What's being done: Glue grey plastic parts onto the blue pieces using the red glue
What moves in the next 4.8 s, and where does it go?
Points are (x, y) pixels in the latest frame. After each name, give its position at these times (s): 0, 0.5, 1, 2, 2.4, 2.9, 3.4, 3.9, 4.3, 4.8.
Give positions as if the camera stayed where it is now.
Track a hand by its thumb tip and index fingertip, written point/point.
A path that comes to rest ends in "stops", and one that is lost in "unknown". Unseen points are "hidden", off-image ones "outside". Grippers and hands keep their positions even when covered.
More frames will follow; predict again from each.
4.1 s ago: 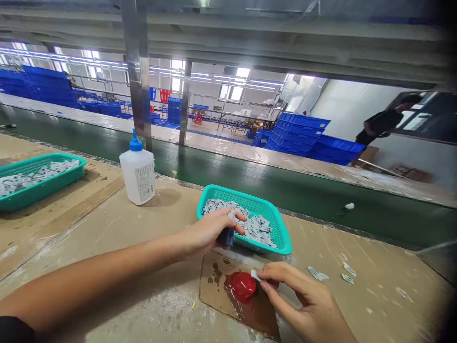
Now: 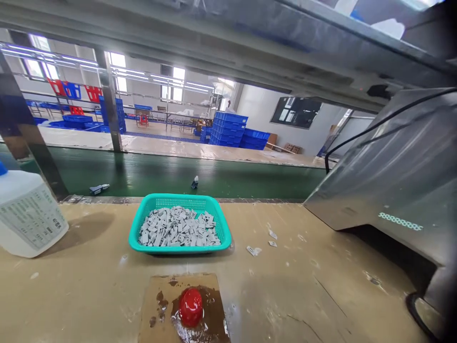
blue plastic piece with grey tip: (195, 183) (195, 183) (195, 183) (161, 220) (169, 242) (158, 229) (164, 217) (179, 236) (192, 259) (173, 233)
small grey plastic part: hidden hidden hidden hidden (193, 258) (221, 297) (219, 303) (219, 300) (234, 268) (215, 247)

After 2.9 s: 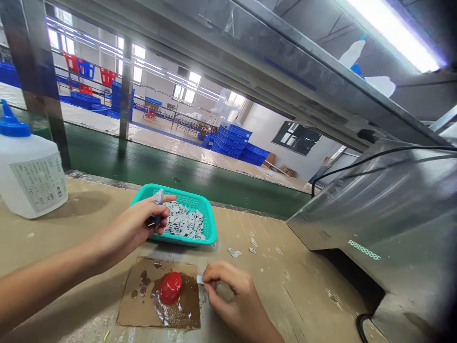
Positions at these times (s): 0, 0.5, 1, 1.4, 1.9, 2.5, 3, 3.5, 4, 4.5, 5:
blue plastic piece with grey tip: (156, 212) (163, 201) (175, 219) (182, 240) (170, 216) (178, 230) (176, 232) (182, 232) (157, 179) (129, 176) (122, 172)
small grey plastic part: (200, 279) (196, 286) (197, 283) (216, 254) (205, 231) (193, 226) (186, 231) (192, 236) (163, 180) hidden hidden
left hand: (167, 206)/(174, 197) (165, 207)/(172, 201) (177, 219)/(184, 216) (190, 248)/(191, 232) (178, 213)/(182, 214) (186, 241)/(174, 232) (189, 241)/(172, 237) (185, 237)/(184, 225) (156, 184)/(160, 177) (115, 179)/(130, 173) (136, 188)/(142, 192)
right hand: (212, 279)/(204, 283) (208, 289)/(202, 299) (210, 285)/(203, 291) (221, 260)/(219, 258) (207, 236)/(206, 233) (196, 230)/(193, 226) (197, 239)/(182, 238) (203, 236)/(214, 187) (217, 210)/(216, 191) (194, 234)/(187, 223) (195, 220)/(186, 219)

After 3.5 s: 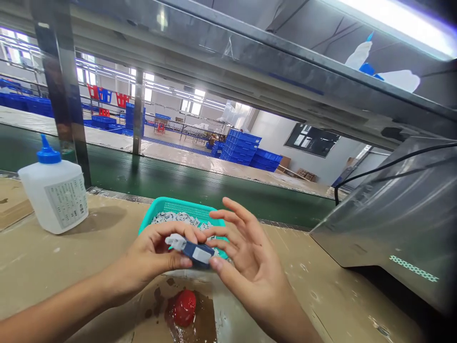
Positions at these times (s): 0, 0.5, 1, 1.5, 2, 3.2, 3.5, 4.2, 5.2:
blue plastic piece with grey tip: (191, 251) (167, 195) (141, 191) (134, 187) (134, 187) (134, 187) (134, 187) hidden hidden
small grey plastic part: (202, 255) (173, 195) hidden hidden hidden hidden hidden hidden hidden
left hand: (195, 256)/(193, 242) (166, 199)/(169, 193) (128, 194)/(141, 188) (147, 202)/(152, 206) (135, 198)/(140, 195) stops
right hand: (213, 255)/(222, 204) (227, 225)/(226, 205) (205, 250)/(198, 238) (205, 235)/(196, 234) (206, 234)/(198, 234) (209, 235)/(196, 228) (207, 236)/(196, 230) (204, 233)/(197, 232) (207, 231)/(194, 232)

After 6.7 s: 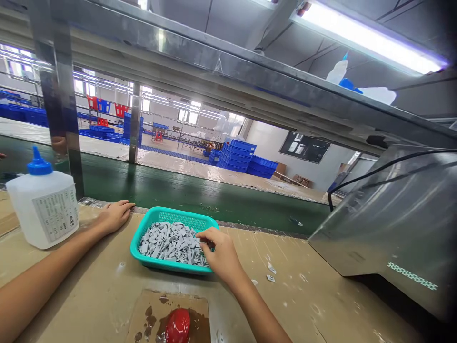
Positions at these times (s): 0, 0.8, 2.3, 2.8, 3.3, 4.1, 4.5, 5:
blue plastic piece with grey tip: (296, 222) (296, 222) (296, 222) (296, 222) (255, 223) (186, 225) (151, 221) (141, 252)
small grey plastic part: hidden hidden hidden (245, 238) (240, 236) (229, 232) (231, 292) (193, 319)
left hand: (129, 208)/(133, 205) (129, 208)/(134, 203) (126, 215)/(130, 216) (212, 191)/(214, 185) (274, 225)/(271, 221) (181, 221)/(178, 209) (153, 231)/(161, 212) (156, 235)/(162, 237)
right hand: (204, 243)/(194, 240) (201, 242)/(193, 240) (204, 243)/(197, 242) (241, 236)/(237, 239) (243, 239)/(240, 237) (230, 237)/(230, 234) (231, 295)/(234, 292) (201, 315)/(192, 310)

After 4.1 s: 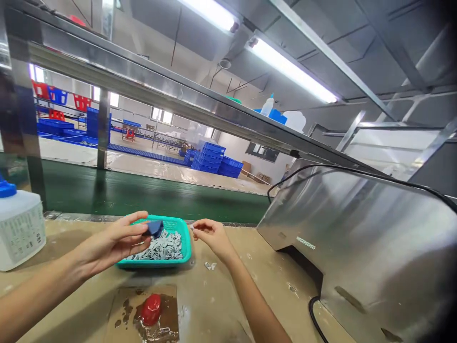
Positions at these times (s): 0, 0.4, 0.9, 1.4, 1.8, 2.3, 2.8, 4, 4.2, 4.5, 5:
blue plastic piece with grey tip: (154, 228) (125, 230) (115, 255) (122, 251) (125, 253) (124, 257) (131, 264) (150, 287) (144, 269) (103, 220) (100, 212)
small grey plastic part: (192, 228) (194, 272) (163, 294) (173, 296) (174, 298) (173, 298) (173, 289) (161, 282) (154, 263) hidden hidden
left hand: (152, 224)/(149, 216) (129, 235)/(136, 219) (131, 238)/(137, 239) (132, 245)/(137, 238) (134, 249)/(137, 240) (137, 260)/(139, 247) (144, 266)/(146, 254) (161, 291)/(158, 294) (157, 265)/(156, 261) (117, 216)/(119, 213) (103, 206)/(109, 207)
right hand: (192, 231)/(193, 229) (194, 274)/(197, 272) (169, 290)/(162, 288) (179, 294)/(174, 300) (178, 298)/(173, 304) (180, 298)/(172, 307) (177, 291)/(171, 295) (168, 307)/(156, 289) (168, 305)/(168, 268) (184, 281)/(183, 255) (183, 281)/(180, 258)

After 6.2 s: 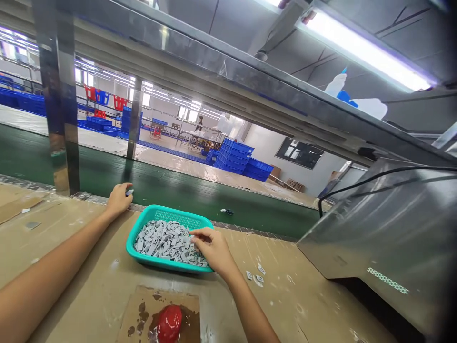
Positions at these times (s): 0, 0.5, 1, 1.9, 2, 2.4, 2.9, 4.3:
blue plastic piece with grey tip: (129, 192) (137, 194) (110, 182) (110, 182) (110, 182) (110, 182) hidden hidden
blue plastic piece with grey tip: (226, 212) (226, 212) (226, 212) (226, 212) (226, 212) (204, 206) (169, 197) (171, 249)
small grey plastic part: hidden hidden (204, 226) (214, 222) (229, 220) (216, 273) (202, 319) (194, 321)
left hand: (131, 197)/(134, 186) (128, 195)/(132, 185) (196, 213)/(199, 208) (210, 218)/(209, 209) (202, 205)/(206, 195) (195, 208)/(194, 204) (170, 196)/(169, 185) (179, 243)/(178, 231)
right hand: (194, 238)/(188, 236) (199, 231)/(200, 225) (204, 226)/(206, 224) (224, 227)/(218, 230) (235, 227)/(231, 229) (225, 280)/(219, 277) (215, 324)/(204, 324) (207, 323)/(196, 329)

